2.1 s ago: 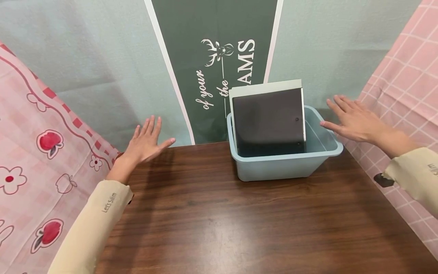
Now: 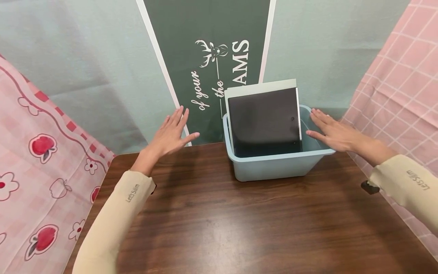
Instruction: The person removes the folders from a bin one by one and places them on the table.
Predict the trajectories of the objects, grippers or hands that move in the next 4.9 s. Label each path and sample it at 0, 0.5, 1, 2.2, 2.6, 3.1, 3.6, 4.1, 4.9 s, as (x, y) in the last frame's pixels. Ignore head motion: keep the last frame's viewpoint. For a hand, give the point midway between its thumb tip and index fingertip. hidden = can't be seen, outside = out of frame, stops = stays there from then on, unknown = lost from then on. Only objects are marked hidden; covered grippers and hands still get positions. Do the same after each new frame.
left hand: (196, 121) (207, 115) unknown

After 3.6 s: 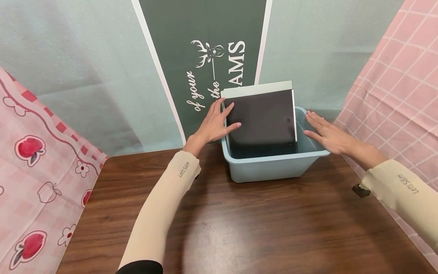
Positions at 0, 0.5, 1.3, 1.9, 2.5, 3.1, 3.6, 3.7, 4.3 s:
black folder: (261, 126) (262, 127) (265, 125) (269, 125) (270, 126) (268, 123) (262, 117) (260, 115) (247, 104)
left hand: (241, 113) (240, 110) (249, 113) (258, 119) (259, 118) (257, 115) (247, 108) (244, 107) (229, 98)

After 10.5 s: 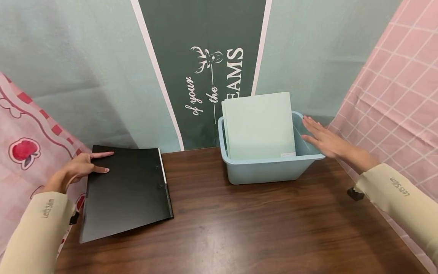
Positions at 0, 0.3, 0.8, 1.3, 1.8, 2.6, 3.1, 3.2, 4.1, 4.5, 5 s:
left hand: (110, 163) (111, 164) (111, 164) (109, 166) (106, 171) (110, 167) (124, 154) (128, 152) (150, 143) (159, 140) (169, 136)

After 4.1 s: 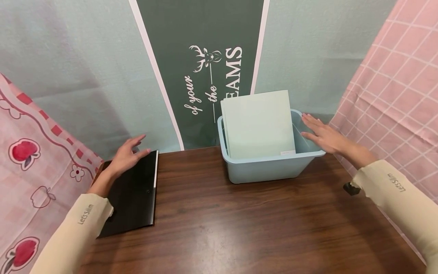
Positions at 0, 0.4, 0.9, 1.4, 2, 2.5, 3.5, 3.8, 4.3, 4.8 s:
left hand: (149, 143) (159, 139) (168, 135) (177, 131) (189, 125) (198, 121) (217, 112) (221, 112) (224, 110) (229, 106)

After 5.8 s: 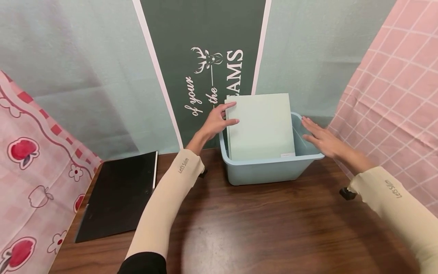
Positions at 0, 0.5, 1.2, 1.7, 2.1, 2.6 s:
pale green folder: (260, 129) (263, 128) (266, 127) (265, 125) (260, 122) (255, 117)
left hand: (242, 111) (248, 114) (254, 116) (253, 116) (249, 112) (241, 105)

